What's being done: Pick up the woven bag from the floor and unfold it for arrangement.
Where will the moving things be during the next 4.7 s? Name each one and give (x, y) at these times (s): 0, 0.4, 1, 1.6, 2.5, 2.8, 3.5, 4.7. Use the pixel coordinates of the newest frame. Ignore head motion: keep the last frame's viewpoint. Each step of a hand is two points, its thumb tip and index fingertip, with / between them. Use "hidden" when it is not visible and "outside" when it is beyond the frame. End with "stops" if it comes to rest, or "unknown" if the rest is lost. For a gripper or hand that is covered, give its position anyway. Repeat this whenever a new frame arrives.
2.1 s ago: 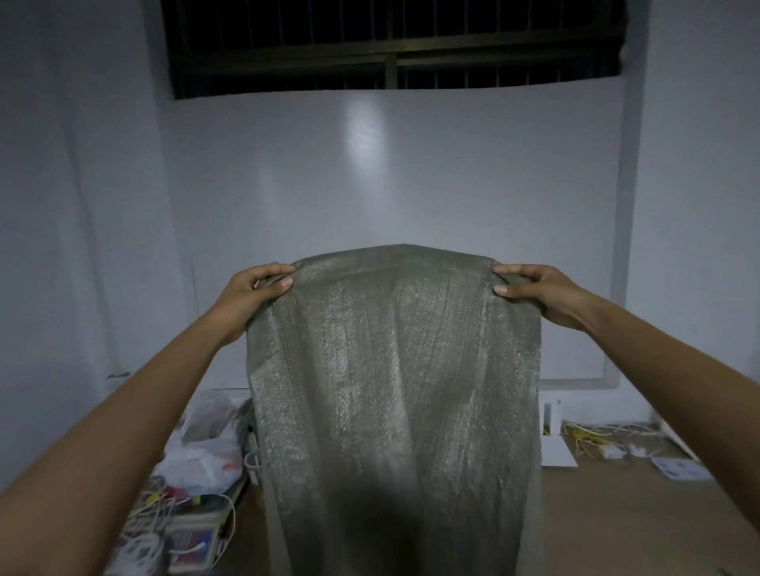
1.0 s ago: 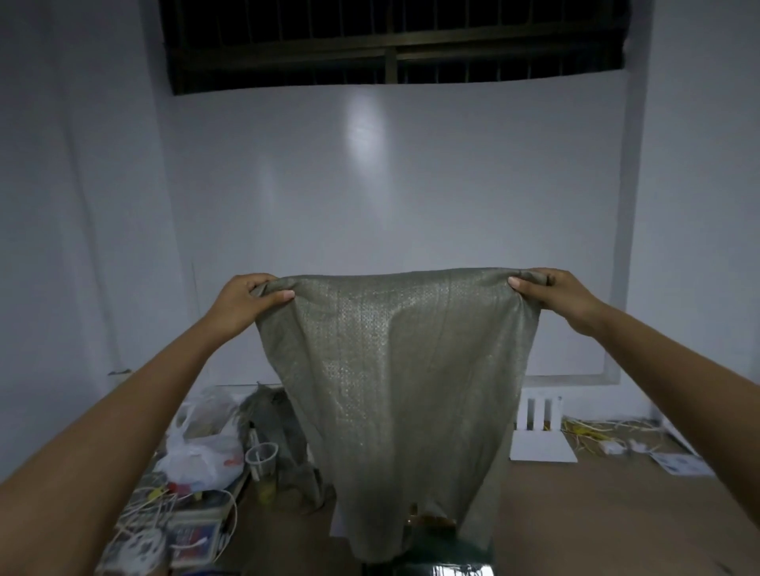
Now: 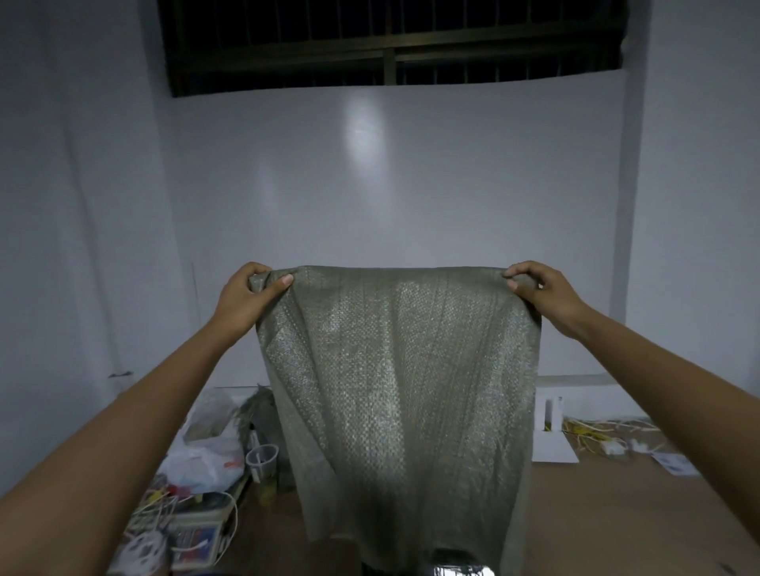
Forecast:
gray-green woven bag: (401, 404) (387, 409) (382, 393) (395, 394) (402, 384) (410, 387) (405, 379) (403, 376)
left hand: (290, 276)/(279, 278) (280, 273)/(264, 263) (286, 278)/(297, 280) (296, 319)/(299, 283) (293, 286)/(306, 287) (299, 290)/(297, 274) (305, 317)/(308, 275) (295, 344)/(304, 300)
right hand: (507, 284)/(505, 280) (497, 315)/(491, 284) (509, 313)/(504, 291) (511, 312)/(504, 295) (516, 284)/(512, 280) (528, 284)/(549, 269) (509, 321)/(508, 283) (515, 317)/(515, 309)

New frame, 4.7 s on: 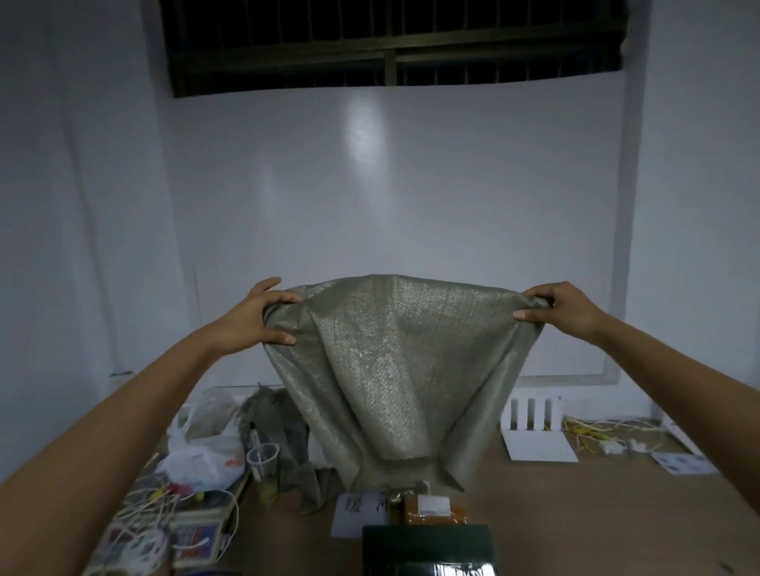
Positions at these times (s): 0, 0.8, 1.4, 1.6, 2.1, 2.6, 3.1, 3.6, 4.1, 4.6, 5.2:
gray-green woven bag: (404, 374) (410, 372) (410, 361) (414, 365) (432, 370) (445, 381) (525, 396) (560, 423) (652, 461) outside outside
left hand: (297, 343)/(306, 299) (313, 348)/(317, 299) (306, 336)/(314, 309) (305, 328)/(309, 309) (307, 315)/(305, 307) (335, 336)/(334, 322) (437, 348)/(404, 316) (462, 390)/(461, 354) (548, 406)/(545, 374) (646, 415)/(645, 409) (727, 470)/(723, 471)
right hand: (515, 317)/(515, 308) (517, 325)/(521, 295) (524, 322)/(524, 312) (524, 313)/(528, 282) (513, 317)/(511, 291) (546, 327)/(555, 299) (628, 345)/(638, 324) (685, 380)/(699, 362) outside outside outside

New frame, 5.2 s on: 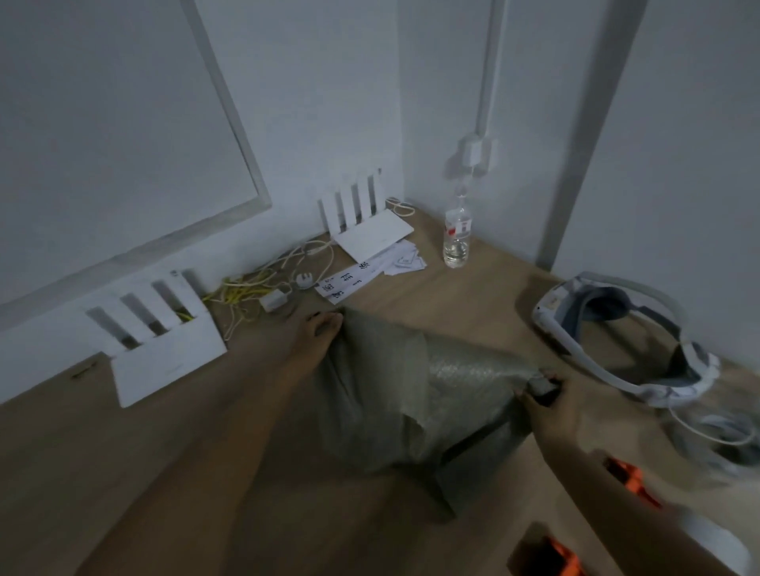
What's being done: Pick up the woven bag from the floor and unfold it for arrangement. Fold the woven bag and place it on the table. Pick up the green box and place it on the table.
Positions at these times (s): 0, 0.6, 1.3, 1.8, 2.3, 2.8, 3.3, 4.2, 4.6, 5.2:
gray-green woven bag: (425, 404) (430, 417) (365, 440) stops
left hand: (344, 320)/(345, 317) (379, 343)/(358, 325) (131, 349)/(133, 332) unknown
right hand: (519, 396)/(539, 385) (501, 395)/(527, 376) (378, 341)/(419, 311) unknown

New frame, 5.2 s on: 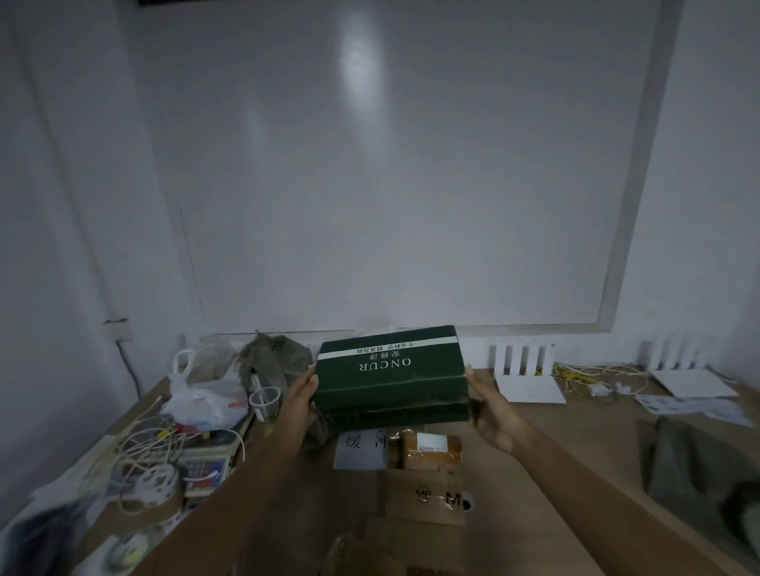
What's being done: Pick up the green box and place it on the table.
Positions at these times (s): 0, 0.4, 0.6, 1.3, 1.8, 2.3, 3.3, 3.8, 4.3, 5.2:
green box: (392, 378) (394, 381) (396, 387) (399, 394) (387, 385) (388, 376) (387, 392) (411, 389) (491, 408) (561, 389)
left hand: (315, 382)/(316, 369) (358, 382)/(351, 371) (376, 359)/(381, 377) (391, 392)/(376, 371) (362, 373)/(360, 363) (362, 387)/(360, 369) (387, 382)/(370, 364) (381, 399)/(379, 378) (468, 415)/(467, 398) (545, 378)/(533, 372)
right hand: (465, 372)/(450, 377) (438, 375)/(435, 373) (422, 375)/(423, 372) (436, 352)/(416, 373) (416, 384)/(411, 382) (422, 381)/(416, 381) (416, 392)/(420, 383) (434, 389)/(437, 370) (517, 412)/(513, 393) (586, 387)/(577, 382)

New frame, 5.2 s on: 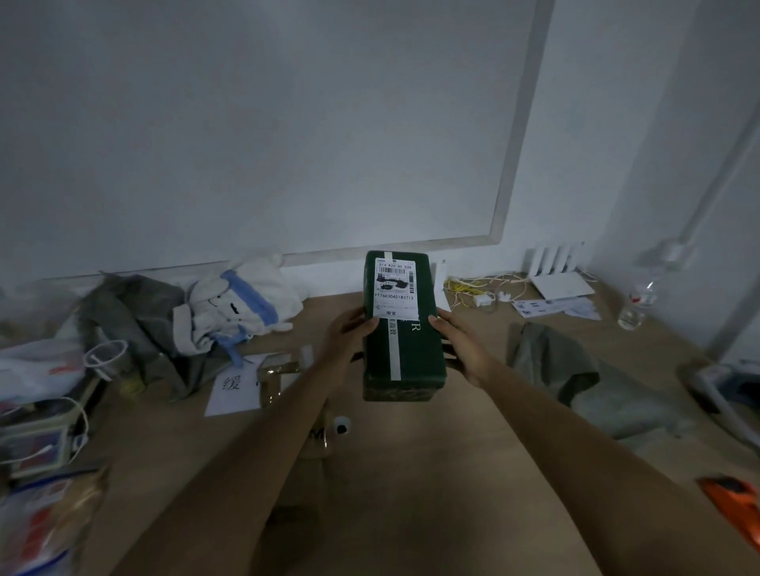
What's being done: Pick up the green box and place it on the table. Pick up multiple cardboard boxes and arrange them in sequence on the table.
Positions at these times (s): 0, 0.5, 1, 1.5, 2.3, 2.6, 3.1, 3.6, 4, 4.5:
green box: (401, 325) (411, 337) (392, 351) (391, 359) stops
orange-brown cardboard box with white label: (279, 385) (279, 385) (279, 385) (279, 385) (279, 385) (279, 385) (298, 388) (280, 367) (241, 334) (240, 324)
left hand: (382, 316)/(376, 309) (400, 325)/(400, 320) (380, 343)/(383, 340) (377, 345)/(366, 342) (250, 373)/(241, 369) (257, 385)/(244, 382) (267, 367)/(274, 382) (252, 358)/(258, 368) (210, 334)/(213, 333) (196, 326)/(214, 321)
right hand: (428, 319)/(426, 312) (430, 325)/(428, 324) (408, 341)/(408, 339) (404, 343)/(410, 346) (330, 351)/(344, 349) (319, 363)/(336, 359) (325, 368)/(322, 386) (316, 352)/(303, 366) (275, 319)/(292, 326) (297, 308)/(299, 299)

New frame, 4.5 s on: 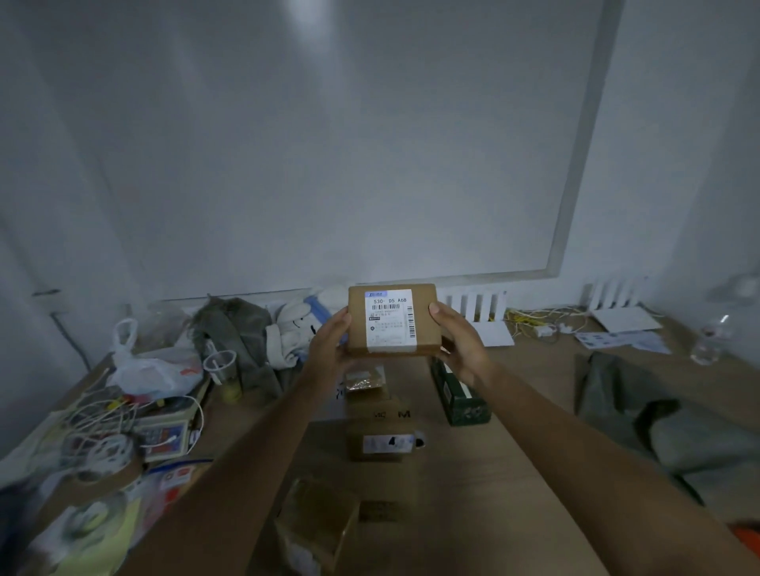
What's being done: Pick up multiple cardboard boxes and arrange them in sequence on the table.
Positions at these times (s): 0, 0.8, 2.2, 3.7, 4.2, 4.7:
orange-brown cardboard box with white label: (393, 319) (497, 341) (488, 431) (486, 438) stops
left hand: (353, 322)/(366, 319) (463, 337)/(465, 340) (471, 424)/(474, 426) (300, 466)/(293, 460) (279, 507)/(268, 500) (275, 511)/(267, 506)
right hand: (429, 311)/(423, 306) (537, 331)/(525, 326) (511, 414)/(506, 416) (432, 424)/(441, 420) unknown

